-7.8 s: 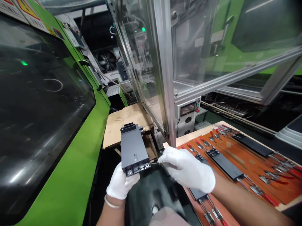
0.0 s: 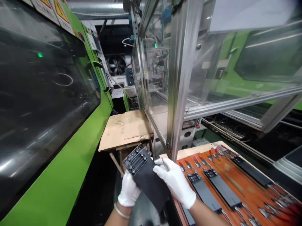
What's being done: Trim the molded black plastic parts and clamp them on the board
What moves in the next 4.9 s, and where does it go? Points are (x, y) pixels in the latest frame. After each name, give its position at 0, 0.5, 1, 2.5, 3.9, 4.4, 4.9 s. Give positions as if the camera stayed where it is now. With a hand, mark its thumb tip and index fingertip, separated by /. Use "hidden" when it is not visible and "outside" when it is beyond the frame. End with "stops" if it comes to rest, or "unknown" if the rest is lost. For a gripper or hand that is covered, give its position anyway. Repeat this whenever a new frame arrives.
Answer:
black molded plastic part: (147, 178) (144, 169) (145, 172) (145, 164) (149, 165) (151, 171) (149, 165)
thin metal trimming tool: (165, 164) (151, 166) (154, 163) (147, 174) (161, 163) (151, 180) (158, 157)
right hand: (155, 166)/(155, 164) (140, 173)/(145, 169) (139, 171)/(142, 165) (149, 184)/(145, 192) (161, 163)/(155, 167) (154, 179)/(151, 186) (151, 161)/(156, 166)

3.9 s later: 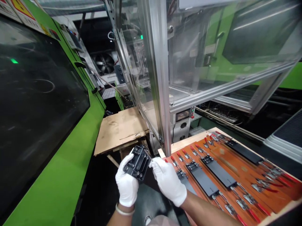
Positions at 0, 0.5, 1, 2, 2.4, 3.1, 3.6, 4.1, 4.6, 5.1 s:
black molded plastic part: (141, 166) (145, 170) (143, 164) (137, 153) (132, 144) (126, 151) (124, 157) (123, 160) (122, 162) (130, 171)
thin metal trimming tool: (153, 161) (145, 179) (152, 155) (133, 168) (132, 167) (130, 158) (132, 164) (131, 167) (142, 156) (143, 159)
left hand: (135, 162)/(130, 156) (139, 165)/(133, 158) (140, 158)/(138, 152) (133, 153)/(132, 147) (130, 146)/(126, 142) (115, 153)/(114, 148) (109, 157)/(110, 155) (110, 160)/(111, 157) (114, 162)/(113, 159) (121, 158)/(123, 155)
right hand: (153, 161)/(148, 165) (148, 178)/(146, 186) (145, 160)/(151, 164) (132, 173)/(131, 183) (129, 173)/(130, 179) (118, 164)/(125, 169) (119, 166)/(124, 173) (116, 179)/(122, 174) (126, 158)/(135, 159) (130, 174)/(140, 159)

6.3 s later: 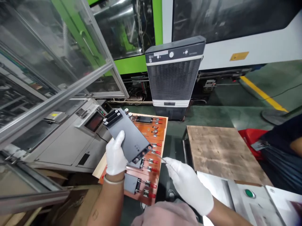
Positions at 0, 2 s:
black molded plastic part: (128, 137) (122, 127)
thin metal trimming tool: (160, 158) (154, 155)
left hand: (123, 131)/(125, 129) (117, 126)/(117, 124)
right hand: (169, 166)/(161, 161) (162, 158)/(154, 162)

